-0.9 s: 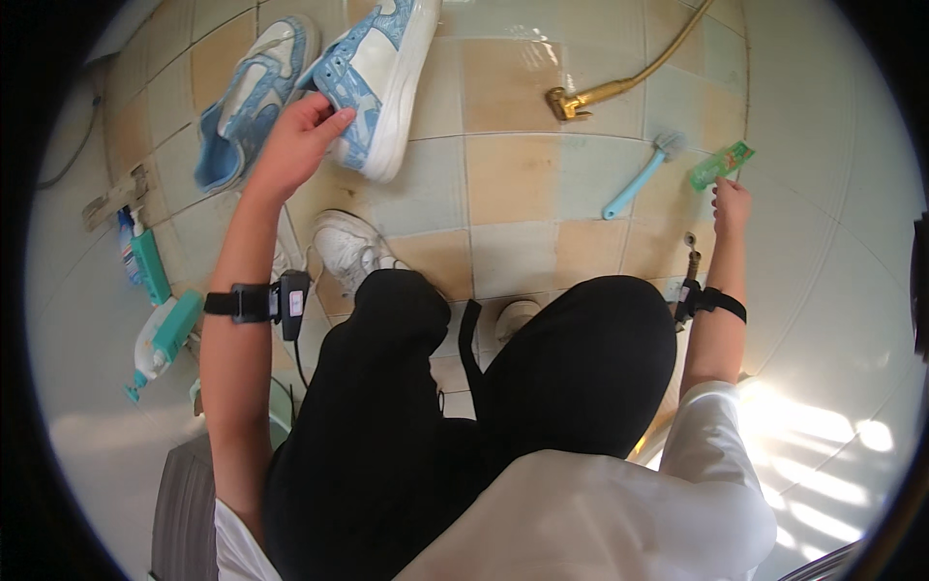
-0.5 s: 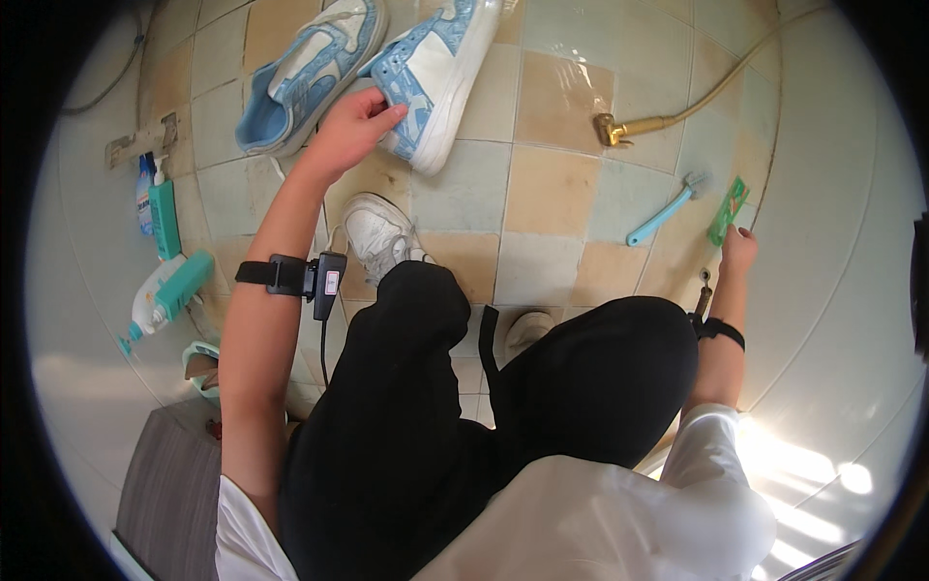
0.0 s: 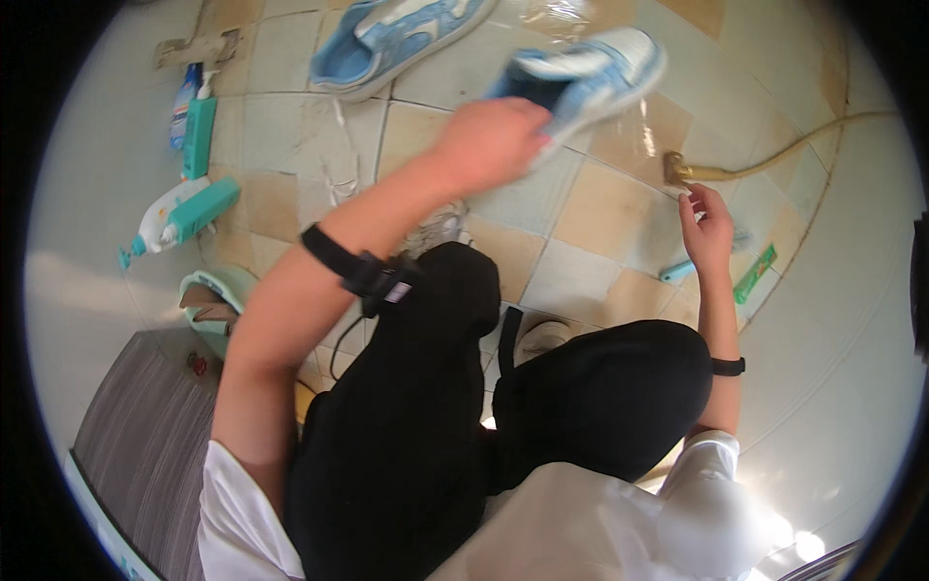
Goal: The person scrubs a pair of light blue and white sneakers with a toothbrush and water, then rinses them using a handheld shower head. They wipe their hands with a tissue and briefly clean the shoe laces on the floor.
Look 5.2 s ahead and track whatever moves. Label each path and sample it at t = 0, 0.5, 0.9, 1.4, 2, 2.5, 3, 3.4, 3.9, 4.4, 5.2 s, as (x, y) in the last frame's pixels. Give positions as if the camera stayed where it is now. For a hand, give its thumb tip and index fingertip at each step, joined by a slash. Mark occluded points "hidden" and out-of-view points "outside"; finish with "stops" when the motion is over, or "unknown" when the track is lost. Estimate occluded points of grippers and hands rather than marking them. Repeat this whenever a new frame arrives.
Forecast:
light blue and white sneaker: (581, 80) (575, 120) (568, 113) (409, 66) (420, 58) stops
white shoelace: (341, 157) (341, 157) (346, 191) (195, 36) (788, 75) (625, 117) (665, 66) (659, 55) (652, 44) (670, 7) (709, 66)
light blue scrub brush: (679, 269) (679, 269) (679, 269) (679, 269) (679, 269) (679, 269) (679, 269) (679, 269) (679, 269) (679, 269) (717, 224)
left hand: (538, 137)/(530, 127) (349, 155)/(341, 154) (335, 148)/(326, 146) (147, 61)/(140, 63) (760, 106)/(748, 86) (558, 139)/(563, 122) (827, 41)/(815, 32) (723, 43)/(712, 46) (640, 50)/(624, 52) outside (658, 48)/(649, 44)
right hand: (687, 198)/(694, 188) (642, 165)/(645, 154) (601, 128)/(620, 87) (430, 120)/(431, 55) (798, 231)/(801, 215) (685, 193)/(691, 159) (725, 202)/(740, 182) (783, 425)/(783, 420) unknown

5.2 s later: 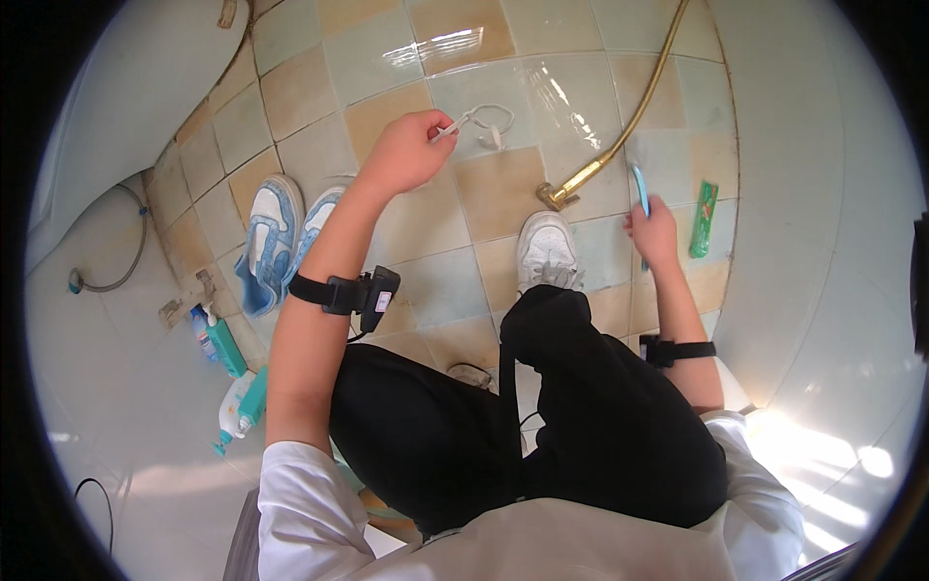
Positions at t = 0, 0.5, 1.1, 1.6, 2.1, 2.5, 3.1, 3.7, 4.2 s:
white shoelace: (483, 125) (450, 139) (484, 154) (526, 98) (534, 118) (576, 86) (526, 92) (541, 84) (534, 87)
light blue scrub brush: (642, 196) (578, 160) (526, 120) (766, 74) (766, 92) (662, 108) (480, 167) (469, 151) (453, 173)
gold handheld shower head: (569, 186) (577, 177) (627, 145) stops
left hand: (448, 136)/(447, 131) (406, 142)/(412, 145) (451, 166)/(443, 168) (357, 155)/(356, 166) (374, 170)/(372, 172) (408, 141)/(408, 138) (392, 188)/(398, 169) (437, 196)/(424, 154) (443, 207)/(417, 163)
right hand: (630, 208)/(631, 210) (575, 172)/(571, 170) (521, 134)/(520, 143) (763, 67)/(754, 70) (764, 92)/(759, 100) unknown

